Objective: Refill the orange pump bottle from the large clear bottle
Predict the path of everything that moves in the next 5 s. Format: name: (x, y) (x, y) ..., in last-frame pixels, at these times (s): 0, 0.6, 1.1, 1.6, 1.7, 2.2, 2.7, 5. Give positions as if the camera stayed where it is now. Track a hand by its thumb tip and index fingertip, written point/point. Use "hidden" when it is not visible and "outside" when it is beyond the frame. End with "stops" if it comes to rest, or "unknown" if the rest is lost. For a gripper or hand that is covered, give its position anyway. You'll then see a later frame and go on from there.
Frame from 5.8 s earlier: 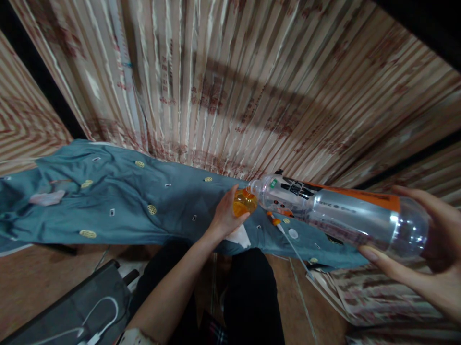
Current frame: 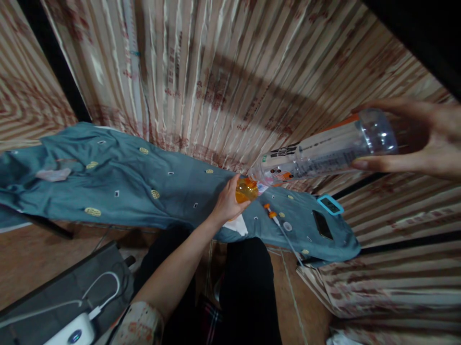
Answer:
large clear plastic bottle: hidden hidden (257, 219) (202, 193) (199, 190) (198, 178) (203, 180) (211, 182)
orange soap bottle: (246, 192) (244, 193) (238, 199) stops
orange pump head with tube: (272, 215) (272, 215) (272, 215) (272, 215) (272, 215) (272, 215) (272, 215) (351, 129)
left hand: (248, 202)/(241, 174) (248, 203)/(240, 174) (229, 189)/(214, 169) (216, 194)/(195, 176) (213, 192)/(191, 173) (209, 183)/(182, 162) (212, 190)/(185, 166) (242, 209)/(225, 184)

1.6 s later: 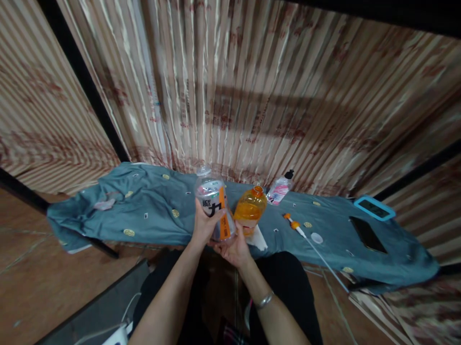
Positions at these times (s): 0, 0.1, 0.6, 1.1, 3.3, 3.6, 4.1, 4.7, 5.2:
large clear plastic bottle: (213, 208) (211, 205) (209, 195) (214, 196) (219, 196) stops
orange pump head with tube: (295, 225) (295, 225) (295, 225) (295, 225) (338, 126) (271, 174) (261, 185) stops
left hand: (224, 208)/(206, 193) (222, 206)/(203, 191) (220, 198)/(195, 182) (224, 204)/(198, 185) (256, 221)/(236, 197) stops
right hand: (227, 220)/(214, 224) (224, 221)/(212, 225) (227, 235)/(220, 235) unknown

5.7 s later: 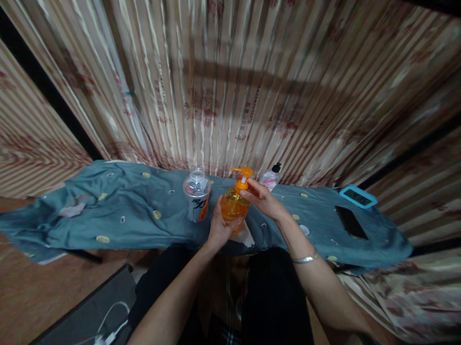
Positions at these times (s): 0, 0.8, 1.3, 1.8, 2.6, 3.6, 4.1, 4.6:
white bottle cap: (304, 230) (304, 230) (304, 230) (304, 230) (304, 230) (303, 230) (260, 239) (202, 200)
left hand: (241, 217)/(222, 195) (240, 218)/(223, 195) (240, 218)/(223, 196) (239, 218)/(223, 196) (240, 219)/(220, 194) (225, 221)/(216, 199) (210, 203)/(177, 180) (202, 205)/(184, 184)
right hand: (236, 190)/(234, 182) (234, 190)/(235, 181) (235, 189)/(235, 180) (233, 189)/(234, 183) (236, 207)/(242, 193) (295, 227)/(301, 223) (254, 241)/(258, 228) (207, 200)/(211, 180)

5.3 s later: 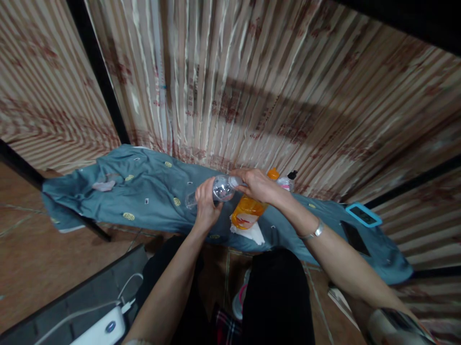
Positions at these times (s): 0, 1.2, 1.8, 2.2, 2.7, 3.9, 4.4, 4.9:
orange soap bottle: (248, 210) (248, 210) (248, 210) (248, 210) (248, 210) (256, 202) stops
white bottle cap: (233, 182) (230, 180) (221, 171) (221, 167) stops
white tissue: (250, 232) (250, 232) (250, 232) (250, 232) (250, 232) (256, 227) (270, 197) (263, 215)
left hand: (222, 197)/(215, 178) (223, 197)/(213, 178) (221, 196)/(204, 173) (221, 193)/(199, 171) (223, 196)/(195, 172) (263, 210)/(252, 196) (259, 208)/(250, 195) (261, 211)/(249, 192)
right hand: (230, 190)/(230, 181) (226, 190)/(231, 181) (227, 191)/(230, 181) (260, 213)/(262, 210) (261, 217)/(265, 211) (262, 209)/(261, 208) (277, 189)/(272, 183) (263, 196)/(257, 194)

